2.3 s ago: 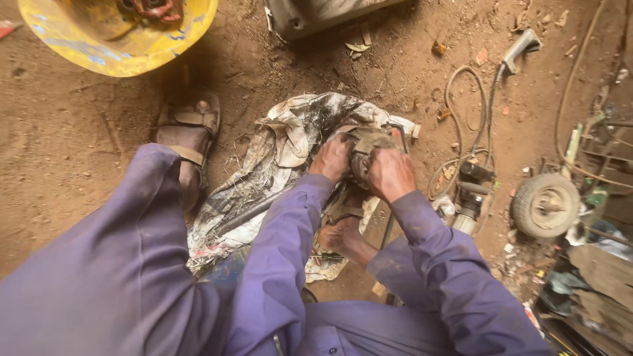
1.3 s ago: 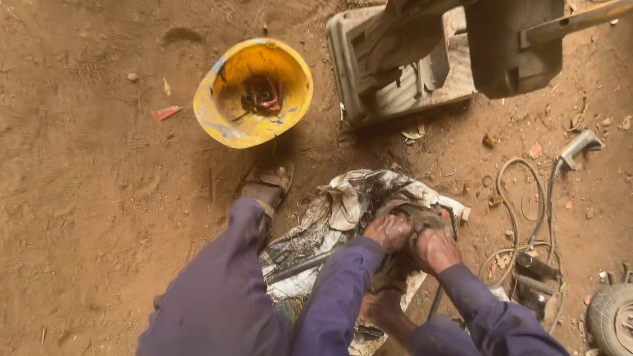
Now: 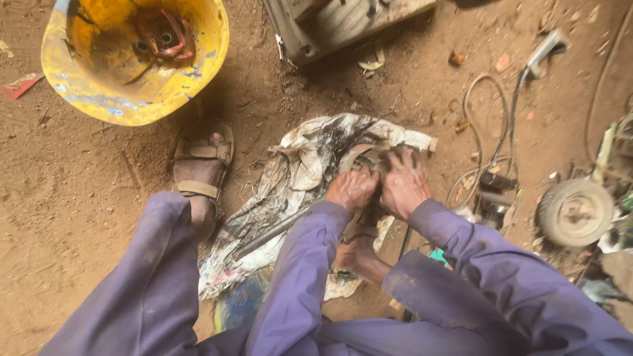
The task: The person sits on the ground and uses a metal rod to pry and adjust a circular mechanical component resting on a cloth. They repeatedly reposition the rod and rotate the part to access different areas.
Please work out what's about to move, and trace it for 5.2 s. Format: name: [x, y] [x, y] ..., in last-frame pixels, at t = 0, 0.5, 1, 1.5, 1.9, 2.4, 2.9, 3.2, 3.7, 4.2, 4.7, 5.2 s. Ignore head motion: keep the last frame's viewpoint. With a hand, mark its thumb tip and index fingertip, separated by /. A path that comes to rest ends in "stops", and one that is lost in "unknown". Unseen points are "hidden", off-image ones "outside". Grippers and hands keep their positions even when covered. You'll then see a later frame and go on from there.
long metal rod: [274, 232] [293, 239] [315, 246] [340, 255] [379, 219] [385, 207] [363, 199] [380, 227] [396, 223] [419, 219] [430, 150] [372, 73]
round metal machine component: [374, 166] [389, 179] [387, 181] [387, 179] [391, 175] [386, 173] [389, 175] [387, 175] [383, 172] [380, 171] [384, 175] [360, 172]
left hand: [372, 177]/[370, 175] [365, 167]/[362, 167] [358, 172]/[361, 175] [363, 170]/[364, 173] [364, 170]/[363, 172] [364, 170]/[365, 171] [361, 156]/[365, 161] [359, 167]/[359, 172] [353, 168]/[358, 164] [378, 190]/[351, 151] [390, 204]/[357, 157] [381, 202]/[349, 166]
right hand: [380, 184]/[379, 168] [329, 242]/[334, 231] [288, 231]/[285, 220] [368, 283]/[367, 271] [373, 247]/[361, 248] [367, 231]/[359, 229] [353, 224]/[346, 227] [381, 263]/[380, 259] [404, 249]/[412, 244] [437, 238]/[441, 229] [459, 134]/[453, 129] [353, 90]/[354, 56]

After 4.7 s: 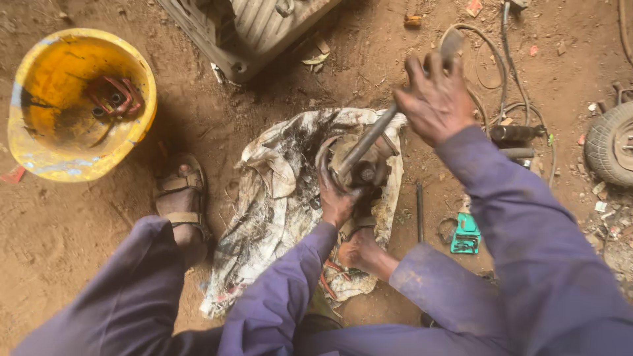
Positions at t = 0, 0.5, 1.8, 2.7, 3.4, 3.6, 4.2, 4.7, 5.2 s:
long metal rod: [384, 123] [298, 66] [324, 227] stops
round metal machine component: [356, 161] [339, 164] [347, 158] [346, 160] [339, 157] [340, 158] [346, 158] [343, 153] [342, 153]
left hand: [372, 188]/[324, 151] [367, 188]/[326, 161] [303, 167]/[304, 154] [300, 173]/[306, 156] [298, 160]/[294, 154] [290, 139]/[278, 140] [301, 152]/[294, 153] [308, 146]/[297, 150] [294, 146]/[288, 137]
right hand: [408, 98]/[404, 95] [292, 89]/[281, 58] [327, 173]/[348, 164] [325, 165]/[352, 136] [317, 173]/[340, 145] [318, 172]/[345, 143] [327, 168]/[351, 141] [321, 166]/[346, 136] [322, 165]/[346, 137]

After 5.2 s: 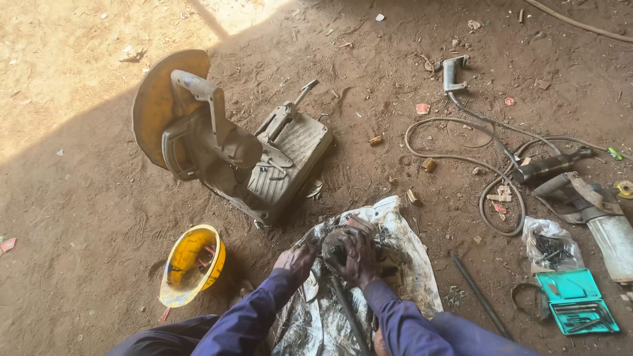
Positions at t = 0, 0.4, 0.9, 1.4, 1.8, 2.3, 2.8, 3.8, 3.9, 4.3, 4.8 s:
left hand: [311, 254]/[308, 250] [321, 262]/[316, 259] [311, 259]/[307, 248] [308, 255]/[310, 253] [314, 259]/[311, 255] [307, 254]/[301, 245] [311, 255]/[310, 252] [303, 249]/[306, 247] [300, 248]/[303, 242] [306, 263]/[310, 257] [321, 262]/[317, 256]

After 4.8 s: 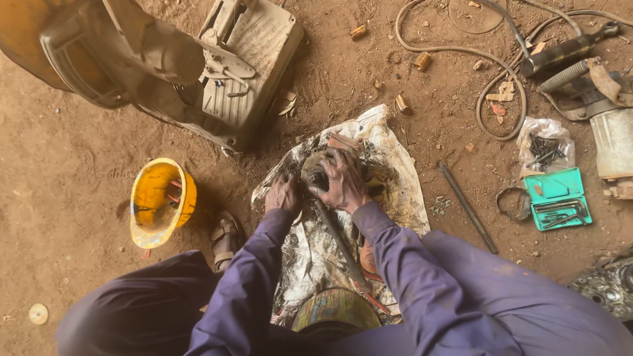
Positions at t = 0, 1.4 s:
left hand: [302, 186]/[297, 180] [307, 195]/[307, 196]

